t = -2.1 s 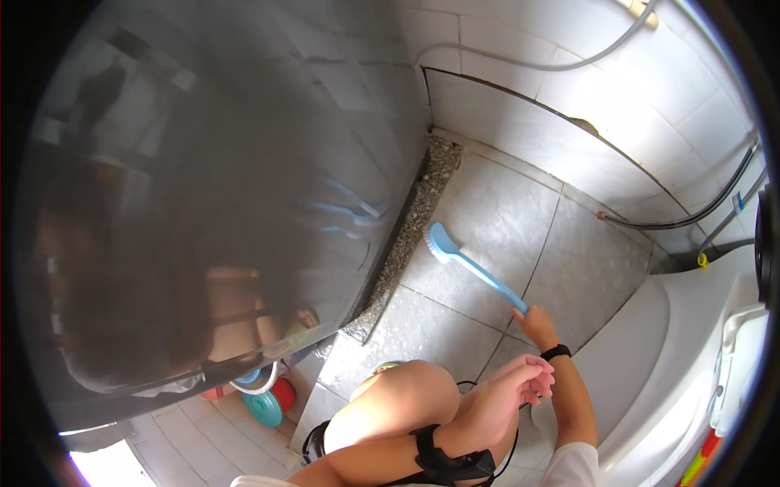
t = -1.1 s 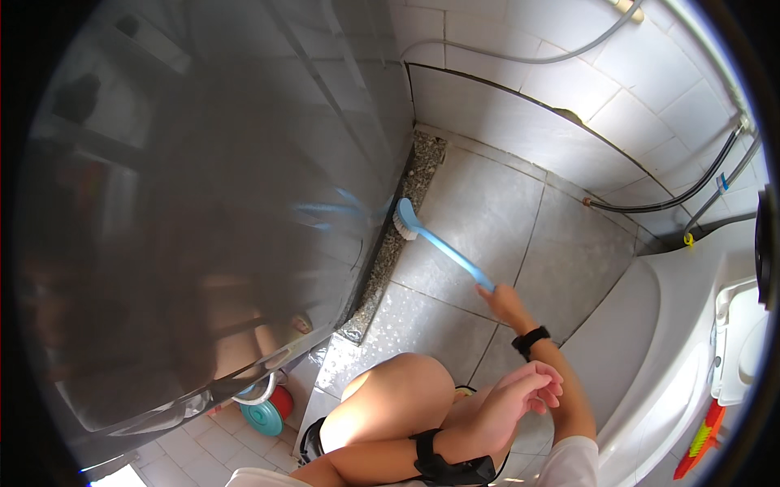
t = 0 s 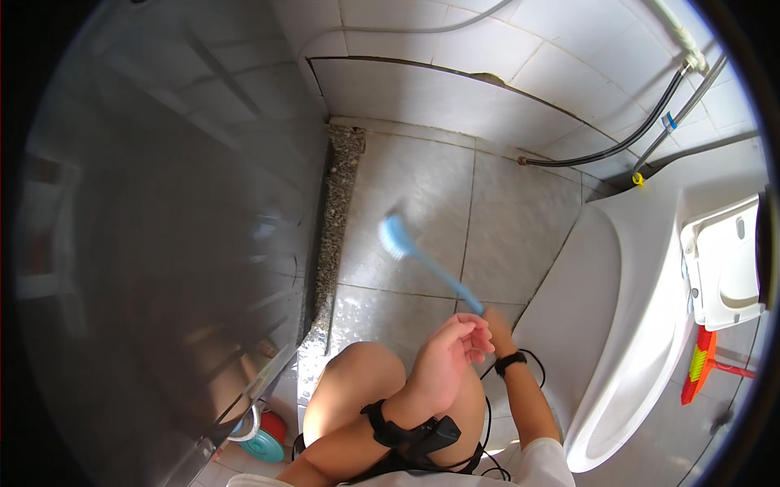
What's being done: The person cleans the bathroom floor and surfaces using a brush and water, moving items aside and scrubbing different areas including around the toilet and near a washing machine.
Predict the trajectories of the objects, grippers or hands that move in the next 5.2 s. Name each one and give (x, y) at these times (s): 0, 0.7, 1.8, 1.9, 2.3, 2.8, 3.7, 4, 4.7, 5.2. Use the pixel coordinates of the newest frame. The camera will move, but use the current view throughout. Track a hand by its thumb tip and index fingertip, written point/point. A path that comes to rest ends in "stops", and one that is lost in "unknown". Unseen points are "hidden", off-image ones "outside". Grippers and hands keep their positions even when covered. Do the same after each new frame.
blue long-handled scrub brush: (433, 267) (482, 324) (513, 217) (505, 216) (534, 236) (511, 214) (491, 359) (480, 444) (479, 471) (552, 430)
left hand: (466, 325)/(478, 322) (477, 310)/(485, 311) (481, 312)/(489, 313) (472, 311)/(480, 312) (463, 315)/(471, 315) (469, 346)/(477, 346) (544, 333)/(550, 327) (596, 445)/(611, 438) (597, 475)/(606, 469) (599, 450)/(609, 443)
right hand: (471, 314)/(479, 318) (494, 374)/(498, 383) (505, 273)/(505, 284) (493, 268)/(493, 280) (514, 274)/(511, 279) (521, 266)/(522, 269) (479, 411)/(476, 415) (445, 471)/(441, 473) (458, 476)/(449, 474) (526, 444)/(518, 442)

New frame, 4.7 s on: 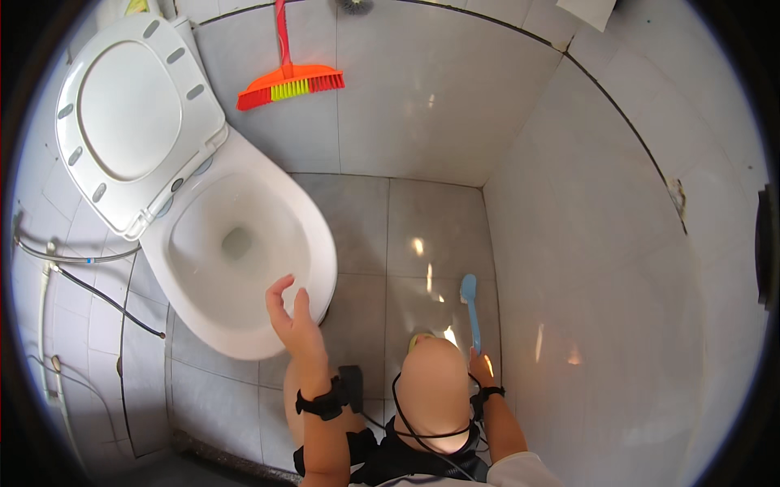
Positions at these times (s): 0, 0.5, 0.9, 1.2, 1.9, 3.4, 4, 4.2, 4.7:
blue long-handled scrub brush: (473, 317) (417, 243) (468, 225) (366, 257) (376, 248) (357, 239) (349, 226) (347, 214) (383, 216)
left hand: (297, 289)/(291, 277) (298, 276)/(287, 268) (309, 283)/(290, 268) (314, 285)/(296, 267) (292, 272)/(279, 273) (294, 280)/(289, 287) (295, 281)/(293, 287) (296, 280)/(294, 288) (298, 275)/(295, 284)
right hand: (475, 343)/(479, 349) (432, 272)/(435, 278) (466, 250)/(467, 262) (402, 278)/(407, 280) (405, 272)/(411, 279) (391, 254)/(399, 269) (374, 242)/(384, 254) (369, 231)/(379, 242) (399, 240)/(406, 252)

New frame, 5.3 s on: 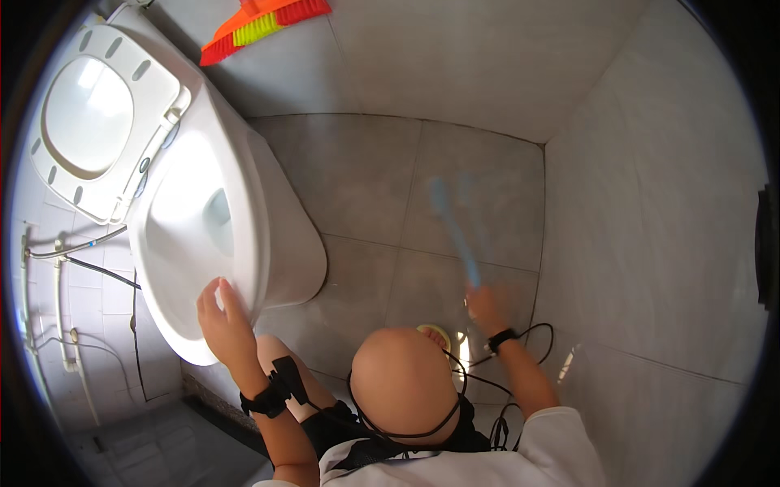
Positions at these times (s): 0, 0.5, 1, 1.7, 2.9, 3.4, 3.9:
blue long-handled scrub brush: (456, 236) (498, 288) (512, 303) (451, 219) (495, 220) (513, 229) (519, 222)
left hand: (222, 282)/(216, 279) (212, 285)/(205, 284) (216, 284)/(209, 280) (207, 290)/(203, 291) (213, 296)/(216, 294) (217, 294)/(219, 293) (215, 296)/(216, 287)
right hand: (467, 283)/(469, 296) (480, 332)/(473, 348) (497, 353)/(491, 368) (464, 261)/(470, 274) (501, 264)/(501, 283) (510, 275)/(507, 295) (522, 266)/(526, 271)

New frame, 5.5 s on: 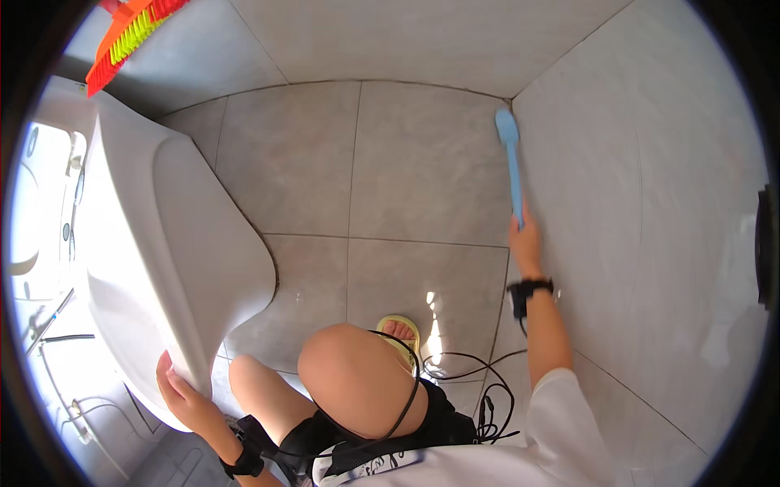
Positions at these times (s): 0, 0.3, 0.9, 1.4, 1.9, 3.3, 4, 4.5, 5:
blue long-handled scrub brush: (513, 170) (501, 238) (351, 178) (378, 230) (394, 288) hidden hidden hidden hidden
left hand: (164, 372)/(162, 353) (164, 377)/(161, 357) (171, 376)/(164, 356) (180, 364)/(167, 349) (193, 430)/(195, 413) unknown
right hand: (516, 214)/(521, 200) (499, 287)/(509, 273) (391, 218)/(391, 199) (417, 273)/(419, 256) (542, 427)/(486, 409) unknown

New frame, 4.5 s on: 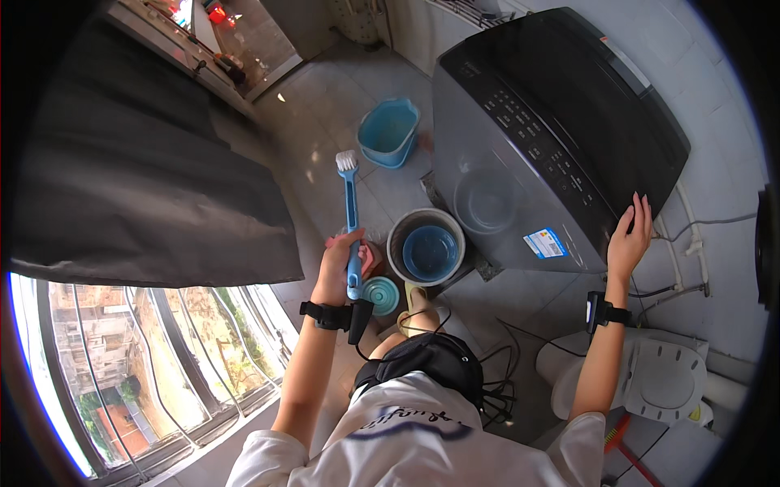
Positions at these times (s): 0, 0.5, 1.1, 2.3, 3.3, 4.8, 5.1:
blue long-handled scrub brush: (351, 217) (360, 166) (344, 135) (352, 92) (328, 97) (320, 40) (304, 45)
left hand: (360, 227)/(358, 234) (366, 174)/(367, 181) (350, 138)/(350, 145) (357, 97)/(356, 100) (332, 101)/(330, 103) (324, 43)/(323, 47) (306, 48)/(305, 52)
right hand: (632, 207)/(636, 193) (641, 212)/(644, 198) (642, 219)/(645, 207) (598, 174)/(610, 174) (602, 189)/(616, 185) (381, 55)/(387, 56) (323, 98)/(336, 98)

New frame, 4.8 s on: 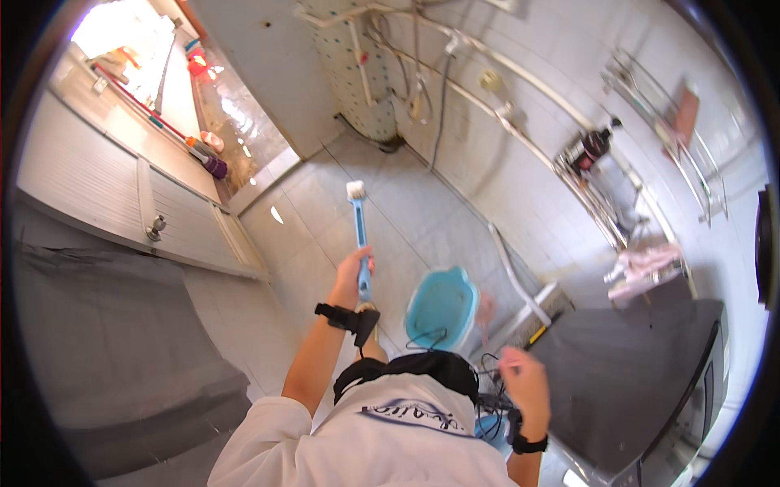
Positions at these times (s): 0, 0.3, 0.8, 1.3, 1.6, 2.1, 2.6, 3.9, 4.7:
blue long-handled scrub brush: (361, 234) (327, 226) (299, 187) (339, 118) (364, 128) (370, 153) (372, 188) (399, 188) (387, 190)
grey corrugated water hose: (441, 116) (441, 116) (441, 116) (441, 116) (441, 116) (441, 116) (441, 116) (454, 157) (451, 152)
left hand: (370, 244)/(369, 251) (333, 237)/(332, 245) (301, 196)/(300, 202) (339, 124)/(337, 129) (363, 135)/(360, 141) (369, 160)/(365, 163) (368, 195)/(367, 195) (386, 194)/(390, 186) (372, 190)/(375, 187)
right hand: (508, 359)/(511, 351) (380, 342)/(394, 328) (372, 286)/(380, 285) (392, 201)/(399, 203) (447, 57)/(459, 61) (473, 41)/(478, 41) (461, 115)/(476, 113) (441, 158)/(439, 163) (440, 155)/(438, 159)

